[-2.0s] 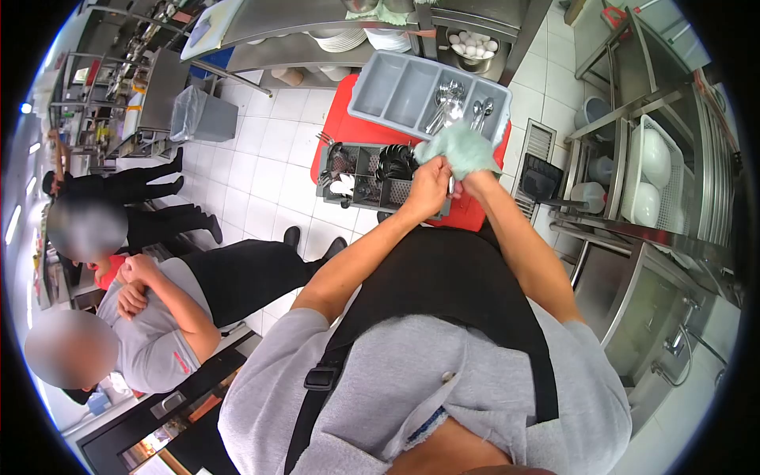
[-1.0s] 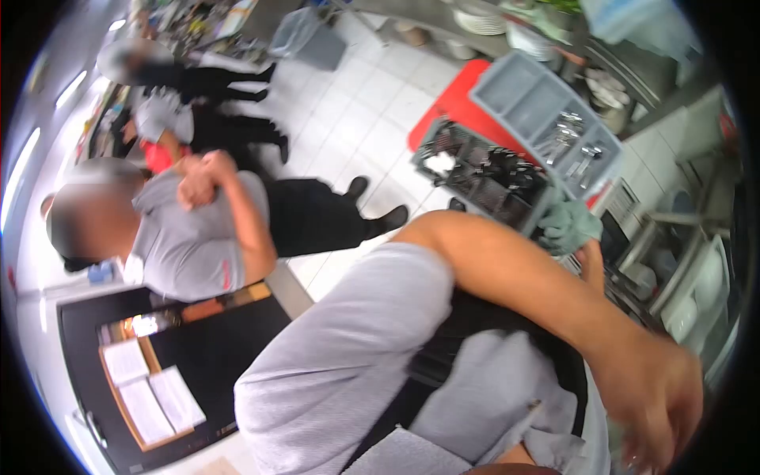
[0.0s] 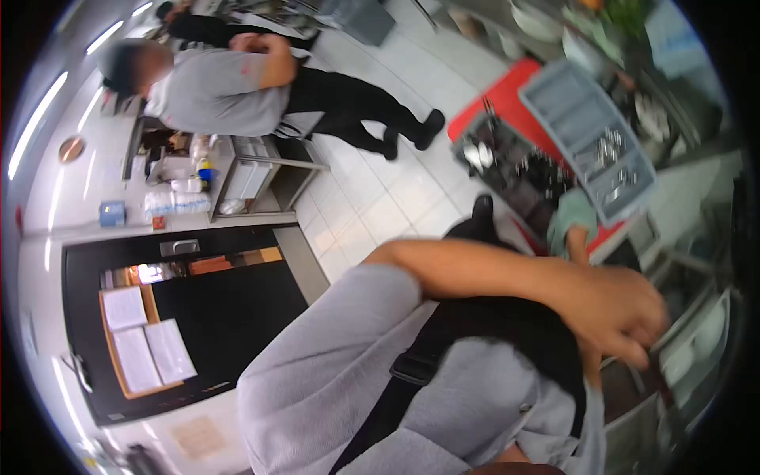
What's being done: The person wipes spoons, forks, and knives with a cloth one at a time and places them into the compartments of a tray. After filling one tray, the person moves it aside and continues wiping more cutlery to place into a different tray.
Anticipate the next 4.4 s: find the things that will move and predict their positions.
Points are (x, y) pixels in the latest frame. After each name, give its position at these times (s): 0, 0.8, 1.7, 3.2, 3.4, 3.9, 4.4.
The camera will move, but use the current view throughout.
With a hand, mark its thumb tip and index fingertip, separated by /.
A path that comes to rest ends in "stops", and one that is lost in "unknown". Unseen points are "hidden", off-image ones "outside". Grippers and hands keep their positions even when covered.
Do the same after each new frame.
light green cloth: (571, 220) (597, 219) (629, 191) (579, 236) (587, 231) (586, 210) (636, 193)
bunch of metal spoons: hidden (587, 205) (615, 200) hidden hidden hidden hidden
bunch of metal spoons: hidden hidden hidden hidden (557, 175) (583, 171) (607, 188)
left hand: (630, 364)/(636, 338) (573, 211)/(573, 222) (602, 204)/(581, 207) (551, 199)/(548, 190) (562, 187)/(562, 183) (585, 187)/(586, 183) (617, 202)/(608, 213)
right hand: (577, 243)/(581, 241) (589, 217)/(594, 211) (614, 185)/(621, 178) (581, 233)/(585, 232) (590, 224)/(590, 221) (578, 191)/(578, 186) (625, 186)/(634, 172)

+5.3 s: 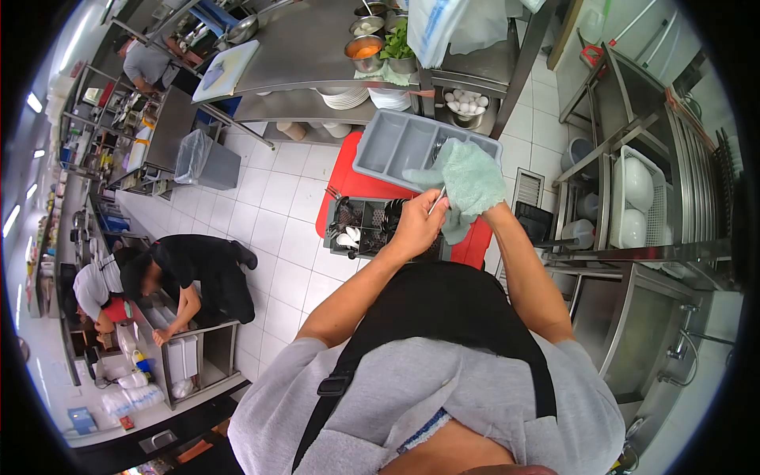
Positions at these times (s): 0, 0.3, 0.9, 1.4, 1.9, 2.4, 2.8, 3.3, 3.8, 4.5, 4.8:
light green cloth: (467, 179) (482, 176) (467, 202) (461, 241) (475, 215) (481, 236) (472, 216) (479, 180) (483, 167) (471, 185) (475, 177)
bunch of metal spoons: (438, 198) (453, 175) (462, 166) (442, 213) (473, 174) hidden hidden hidden hidden hidden hidden
bunch of metal spoons: hidden hidden hidden hidden hidden (423, 203) (445, 199) (458, 183) (447, 188) (440, 174) (445, 198)
left hand: (449, 200)/(449, 210) (446, 199)/(448, 209) (444, 194)/(438, 198) (440, 186)/(439, 187) (419, 239)/(415, 236) (425, 208)/(421, 196) (447, 198)/(446, 194) (450, 200)/(454, 215) (448, 202)/(453, 208) (438, 201)/(440, 205) (444, 208)/(448, 216)
right hand: (461, 168)/(460, 158) (460, 162)/(462, 153) (454, 184)/(453, 187) (452, 226)/(452, 235) (474, 199)/(472, 203) (485, 222)/(479, 221) (458, 206)/(460, 205) (467, 171)/(465, 168) (456, 166)/(457, 157) (457, 169)/(457, 155) (460, 172)/(462, 164)

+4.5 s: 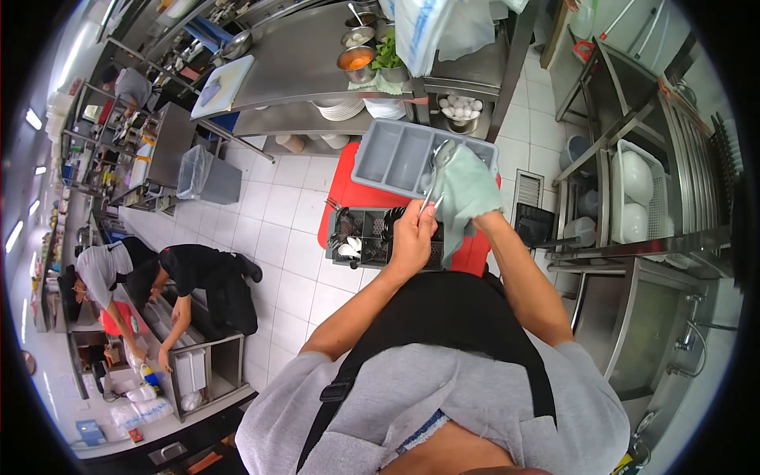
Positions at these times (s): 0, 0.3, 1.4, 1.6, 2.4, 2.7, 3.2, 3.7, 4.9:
light green cloth: (465, 190) (468, 182) (462, 242) (466, 243) (501, 234) (491, 232) (481, 238) (463, 201) (464, 202)
bunch of metal spoons: (435, 180) (440, 205) (438, 211) (465, 196) (463, 174) hidden hidden hidden hidden
bunch of metal spoons: hidden hidden hidden hidden hidden hidden (400, 213) (427, 203) (440, 203)
left hand: (433, 208)/(435, 212) (439, 215)/(443, 222) (431, 193)/(431, 195) (433, 204)/(430, 206) (408, 225)/(400, 219) (421, 235)/(405, 227) (413, 229)/(411, 225) (434, 205)/(428, 197) (446, 209)/(441, 215)
right hand: (450, 176)/(450, 161) (453, 178)/(455, 169) (453, 243)/(448, 235) (464, 230)/(467, 225) (484, 237)/(485, 220) (473, 243)/(474, 223) (470, 248)/(472, 241) (450, 194)/(449, 191) (446, 186)/(443, 190)

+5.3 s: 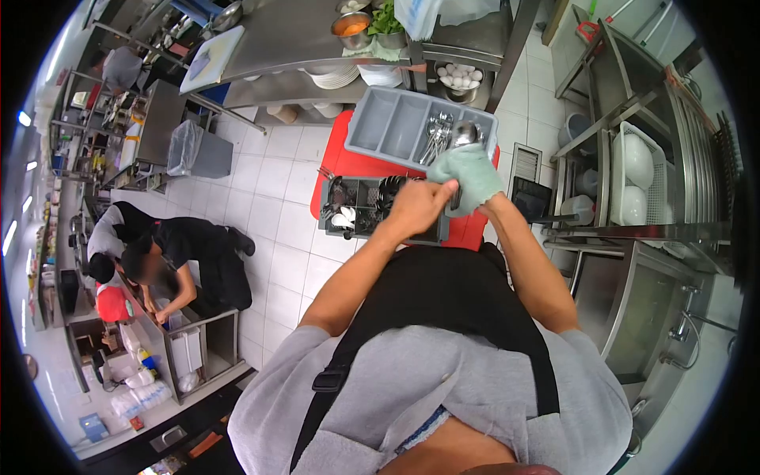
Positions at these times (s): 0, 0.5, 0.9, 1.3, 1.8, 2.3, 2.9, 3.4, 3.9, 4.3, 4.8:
light green cloth: (465, 175) (470, 215) (468, 203) (479, 214) (492, 204) (485, 213) (460, 213) (445, 192) (454, 172) (448, 183) (459, 159)
bunch of metal spoons: (463, 145) (448, 169) (473, 143) (470, 147) hidden hidden hidden hidden hidden hidden hidden
bunch of metal spoons: hidden hidden hidden hidden hidden hidden (410, 189) (420, 175) (414, 171) (411, 178) (423, 170)
left hand: (452, 186)/(439, 197) (451, 159)/(451, 163) (429, 194)/(428, 196) (406, 198)/(400, 194) (415, 187)/(410, 179) (413, 189)/(414, 179) (413, 199)/(412, 199) (425, 175)/(423, 164) (424, 183)/(425, 192) (417, 188)/(418, 195) (419, 183)/(427, 192)
right hand: (442, 176)/(441, 170) (459, 203)/(456, 203) (472, 165)/(467, 169) (474, 224)/(470, 209) (485, 219)/(483, 206) (478, 226)/(478, 219) (452, 235)/(436, 219) (429, 174)/(424, 171) (447, 153)/(443, 147) (438, 154)/(431, 149) (449, 138)/(442, 133)

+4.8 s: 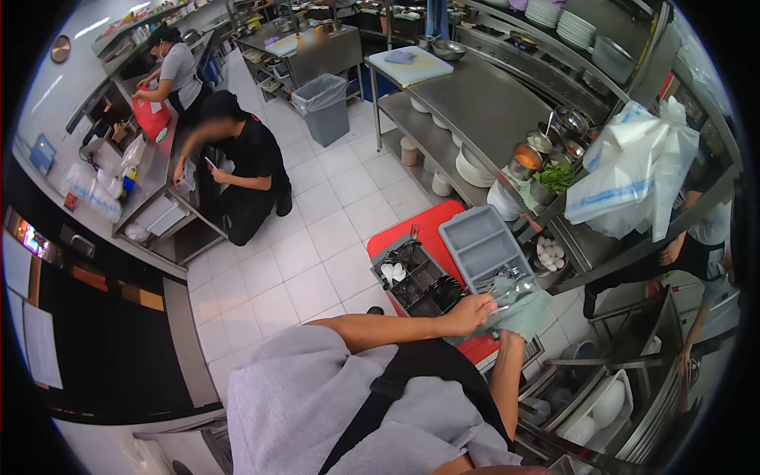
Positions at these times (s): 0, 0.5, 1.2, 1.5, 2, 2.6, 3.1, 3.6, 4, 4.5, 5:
light green cloth: (521, 311) (515, 309) (493, 345) (483, 343) (490, 345) (498, 349) (497, 327) (536, 324) (539, 315) (534, 312) (497, 284)
bunch of metal spoons: (506, 299) (520, 280) (504, 308) (514, 316) (517, 307) hidden hidden hidden hidden hidden hidden
bunch of metal spoons: hidden hidden hidden hidden hidden hidden (502, 303) (513, 312) (511, 308) (519, 296) (494, 286)
left hand: (496, 305)/(491, 314) (502, 311)/(488, 316) (507, 296)/(504, 297) (490, 308)/(488, 300) (463, 303)/(463, 295) (473, 303)/(473, 302) (505, 310)/(513, 304) (514, 319)/(503, 328) (517, 308)/(510, 323) (512, 304)/(503, 317) (494, 291)/(489, 303)
right hand: (529, 293)/(526, 286) (505, 299)/(510, 300) (492, 329)/(494, 331) (506, 328)/(500, 328) (504, 334)/(499, 332) (485, 353)/(490, 345) (493, 308)/(495, 308) (539, 310)/(543, 305) (543, 301)/(545, 293) (535, 288)/(528, 280) (513, 269)/(498, 270)

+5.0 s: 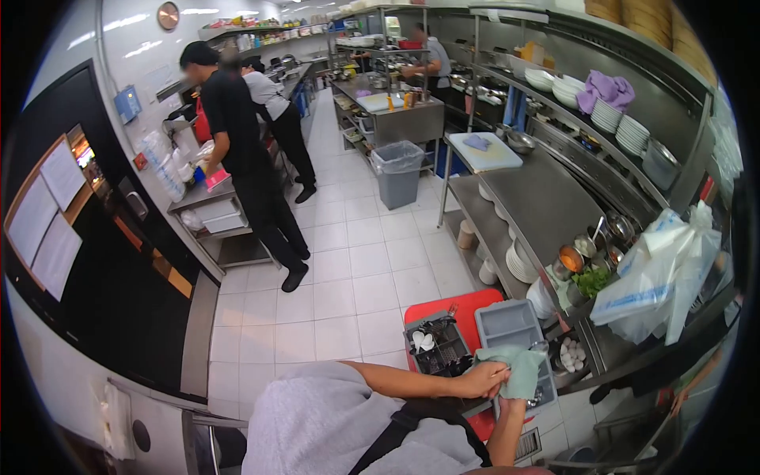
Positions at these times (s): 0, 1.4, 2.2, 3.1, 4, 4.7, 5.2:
light green cloth: (514, 368) (479, 421) (498, 418) (500, 401) (515, 408) (531, 400) (539, 397)
bunch of metal spoons: (511, 370) (521, 398) hidden hidden hidden hidden hidden
bunch of metal spoons: hidden hidden hidden (491, 383) (497, 396) (528, 375) (525, 378)
left hand: (509, 372)/(502, 382) (481, 394)/(477, 392) (486, 380)/(496, 370) (501, 374)/(505, 375) (519, 392)/(522, 377) (517, 389)/(509, 382) (521, 384)/(506, 392)
right hand: (532, 357)/(518, 355) (512, 414)/(508, 412) (502, 420)/(510, 412) (501, 389)/(504, 382) (529, 395)/(530, 387) (524, 393)/(537, 389) (531, 385)/(536, 381)

